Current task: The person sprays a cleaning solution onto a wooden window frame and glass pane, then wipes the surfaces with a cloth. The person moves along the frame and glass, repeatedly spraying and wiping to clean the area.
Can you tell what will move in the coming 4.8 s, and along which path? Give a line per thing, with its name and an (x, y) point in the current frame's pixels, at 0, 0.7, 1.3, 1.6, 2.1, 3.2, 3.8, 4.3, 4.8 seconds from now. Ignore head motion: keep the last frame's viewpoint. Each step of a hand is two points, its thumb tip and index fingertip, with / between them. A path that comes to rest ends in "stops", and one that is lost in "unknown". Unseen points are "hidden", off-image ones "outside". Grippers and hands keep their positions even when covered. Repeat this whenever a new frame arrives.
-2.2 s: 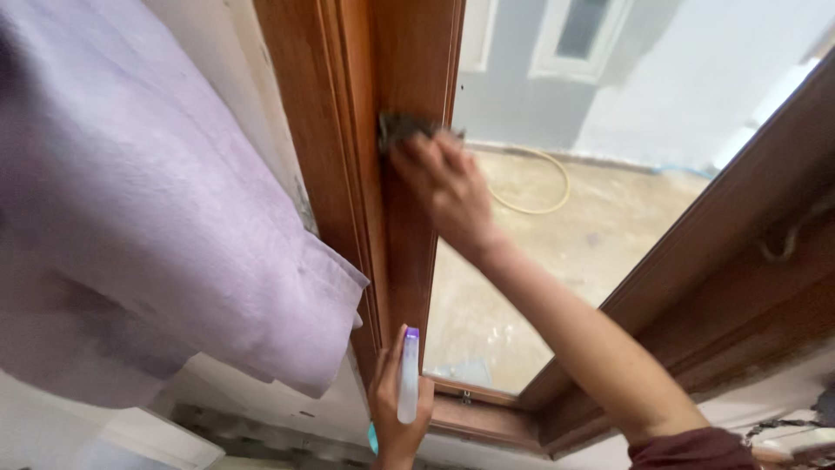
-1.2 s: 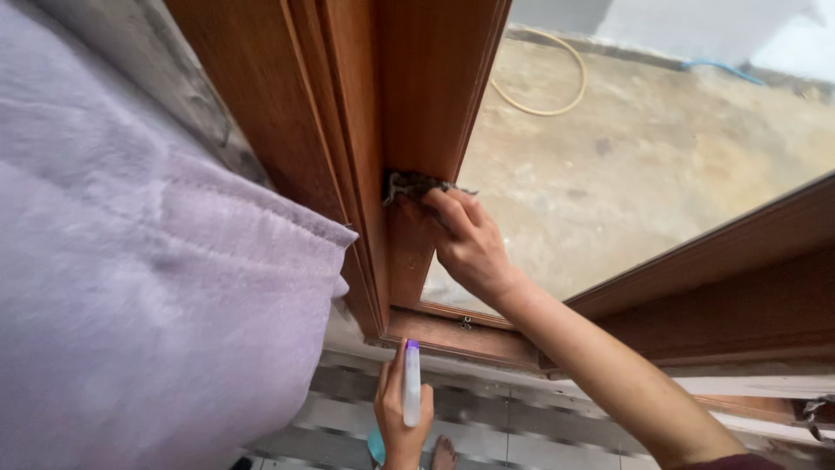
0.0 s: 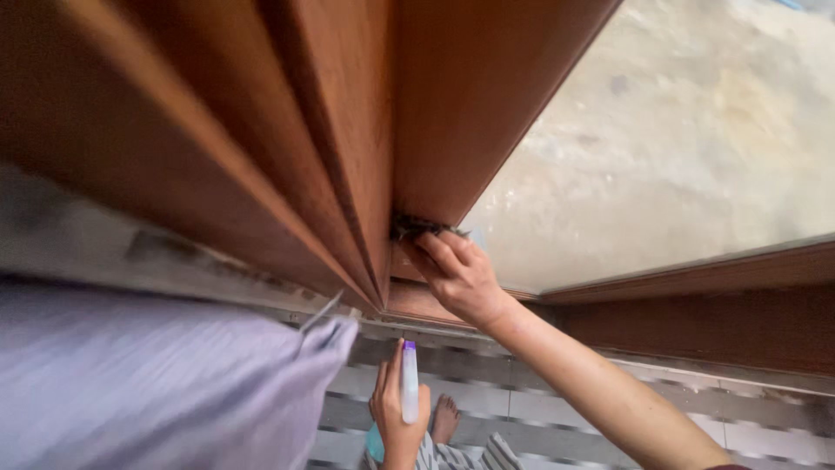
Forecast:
spray bottle with purple nozzle: (408, 394) (406, 375) (403, 369) (396, 376) (400, 396) (449, 378) (421, 379) (449, 374) (501, 355)
small grey cleaning cloth: (421, 228) (407, 260) (454, 277) (462, 272) (414, 270) (473, 271) (440, 262) (487, 284) (541, 295)
left hand: (416, 381)/(401, 340) (414, 367)/(400, 328) (408, 364)/(403, 322) (400, 372)/(395, 329) (405, 392)/(403, 343) (453, 374)/(454, 327) (425, 373)/(425, 328) (453, 370)/(458, 324) (502, 355)/(510, 310)
right hand: (425, 261)/(408, 242) (408, 291)/(395, 284) (467, 307)/(466, 298) (469, 299)/(462, 279) (409, 297)/(410, 291) (487, 295)/(473, 278) (440, 298)/(438, 286) (472, 302)/(472, 291) (559, 322)/(547, 298)

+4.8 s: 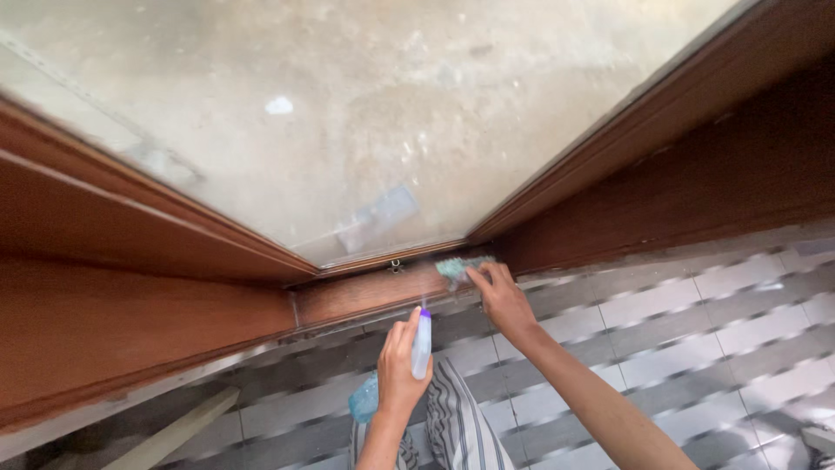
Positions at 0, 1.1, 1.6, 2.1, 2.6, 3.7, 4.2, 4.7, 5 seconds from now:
spray bottle with purple nozzle: (419, 358) (408, 374) (413, 379) (442, 361) (480, 346) (438, 350) (453, 343) (456, 344) (467, 351)
small grey cleaning cloth: (462, 269) (472, 250) (411, 254) (474, 274) (477, 264) (475, 256) (480, 252) (492, 250) (565, 229)
left hand: (423, 354)/(417, 306) (414, 367)/(404, 317) (418, 372)/(411, 320) (447, 356)/(446, 302) (487, 347)/(495, 293) (443, 350)/(449, 294) (457, 341)/(463, 284) (463, 345)/(468, 286) (472, 347)/(488, 288)
right hand: (487, 292)/(468, 270) (481, 267)/(478, 259) (399, 281)/(390, 266) (482, 284)/(486, 268) (483, 268)/(478, 270) (479, 252)/(484, 249) (488, 254)/(491, 246) (499, 247)/(505, 253) (563, 230)/(581, 223)

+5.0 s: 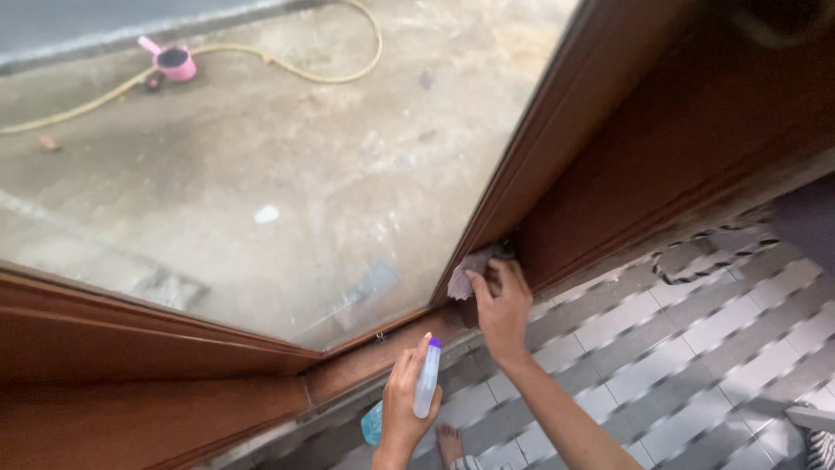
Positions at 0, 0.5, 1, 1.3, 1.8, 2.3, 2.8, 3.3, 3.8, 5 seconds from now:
spray bottle with purple nozzle: (424, 390) (428, 398) (424, 384) (429, 383) (446, 382) (433, 408) (446, 408) (448, 428) (436, 423) (402, 408)
small grey cleaning cloth: (472, 270) (458, 291) (443, 304) (443, 295) (519, 172) (453, 277) (527, 156) (474, 250) (538, 70) hidden
left hand: (430, 386)/(427, 332) (435, 394)/(430, 338) (429, 384)/(423, 328) (435, 382)/(429, 323) (457, 374)/(452, 315) (443, 398)/(438, 335) (456, 395)/(450, 328) (458, 408)/(450, 345) (444, 402)/(435, 345) (412, 386)/(390, 298)
right hand: (470, 271)/(483, 263) (460, 290)/(474, 278) (449, 299)/(459, 296) (451, 293)/(462, 282) (521, 185)/(549, 142) (454, 284)/(461, 267) (524, 184)/(532, 135) (476, 267)/(478, 231) (540, 127)/(559, 47) unknown

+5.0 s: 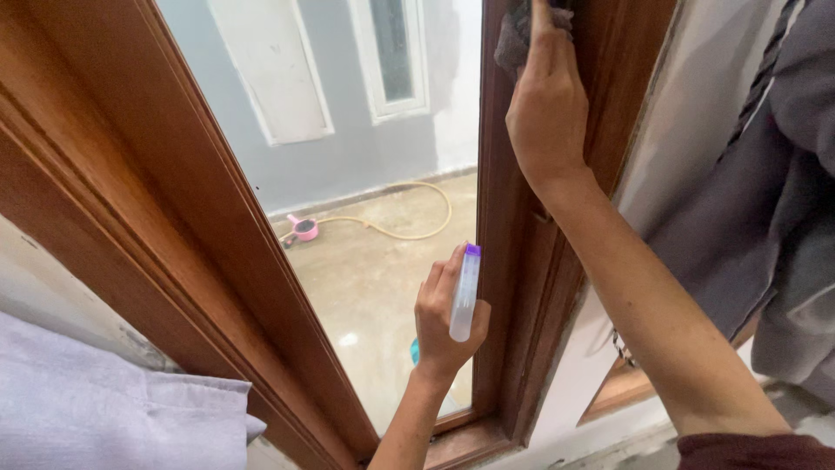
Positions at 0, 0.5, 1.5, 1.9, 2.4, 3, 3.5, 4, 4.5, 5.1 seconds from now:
spray bottle with purple nozzle: (462, 305) (462, 295) (496, 209) (507, 195) (522, 172) (483, 245) (487, 296) (498, 347) (500, 367) (480, 416)
small grey cleaning cloth: (522, 33) (513, 168) outside outside (768, 36) outside (633, 83) (595, 222) (618, 166) (567, 297)
left hand: (467, 301)/(464, 245) (469, 290)/(463, 232) (508, 203)/(496, 124) (518, 191)/(513, 111) (540, 174)/(554, 74) (497, 247)/(505, 161) (497, 295)/(512, 218) (507, 347)/(526, 281) (508, 368)/(529, 309) (489, 417)/(511, 364)
right hand: (533, 62)/(536, 14) (514, 215)/(510, 170) outside outside (779, 79)/(774, 3) outside (617, 138)/(611, 106) (567, 263)/(572, 236) (656, 203)/(643, 178) (578, 305)/(580, 303)

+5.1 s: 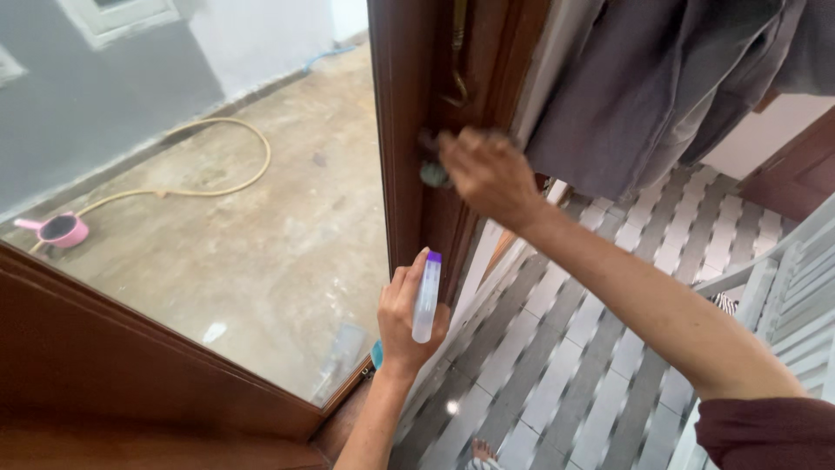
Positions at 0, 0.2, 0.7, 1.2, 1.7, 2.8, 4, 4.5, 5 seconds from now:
spray bottle with purple nozzle: (423, 311) (423, 308) (410, 329) (415, 333) (415, 347) (414, 313) (418, 321) (392, 356) (398, 366)
small grey cleaning cloth: (440, 157) (435, 116) (436, 208) (432, 141) (438, 254) (429, 234) (438, 233) (425, 296) (433, 305)
left hand: (430, 306)/(426, 248) (430, 300)/(426, 248) (420, 323)/(411, 271) (422, 327)/(414, 280) (425, 346)/(412, 296) (421, 310)/(411, 267) (429, 320)/(412, 285) (402, 354)/(380, 319) (409, 365)/(385, 331)
right hand: (453, 158)/(453, 156) (452, 114)/(449, 97) (435, 231)/(429, 214) (445, 162)/(442, 151) (437, 275)/(428, 257) (435, 259)/(433, 253) (451, 256)/(448, 248) (434, 316)/(433, 308) (448, 323)/(446, 319)

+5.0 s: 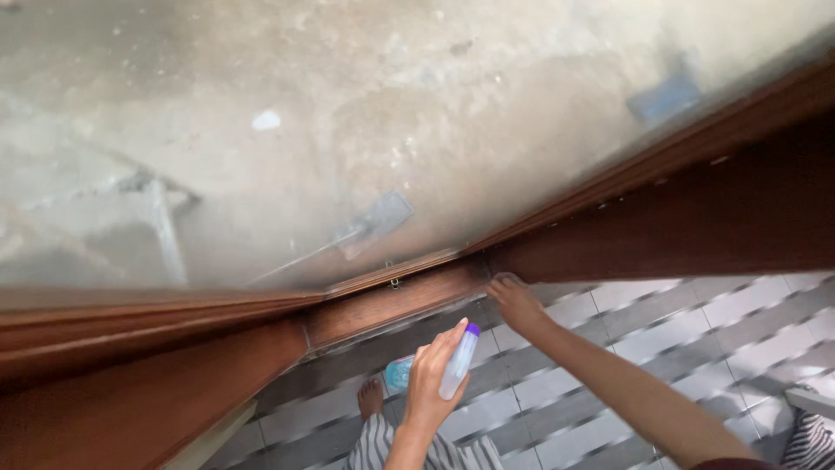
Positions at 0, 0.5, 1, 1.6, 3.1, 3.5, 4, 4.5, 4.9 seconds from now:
spray bottle with purple nozzle: (453, 369) (449, 376) (459, 404) (429, 416) outside outside (376, 438) (361, 457) outside
small grey cleaning cloth: (504, 279) (509, 259) (484, 266) (472, 276) (350, 331) (322, 340) (452, 300) (389, 323) (317, 320)
left hand: (464, 373)/(464, 319) (463, 384)/(453, 346) (469, 403)/(458, 367) (437, 409)/(423, 374) outside/(306, 449) (320, 469)/(305, 440) (381, 430)/(367, 401) (364, 446)/(347, 419) outside/(291, 447)
right hand: (506, 311)/(505, 303) (512, 294)/(508, 276) (498, 287)/(491, 262) (481, 298)/(476, 272) (374, 354)/(357, 343) (334, 374)/(321, 357) (474, 324)/(463, 315) (410, 351)/(391, 339) (326, 351)/(295, 334)

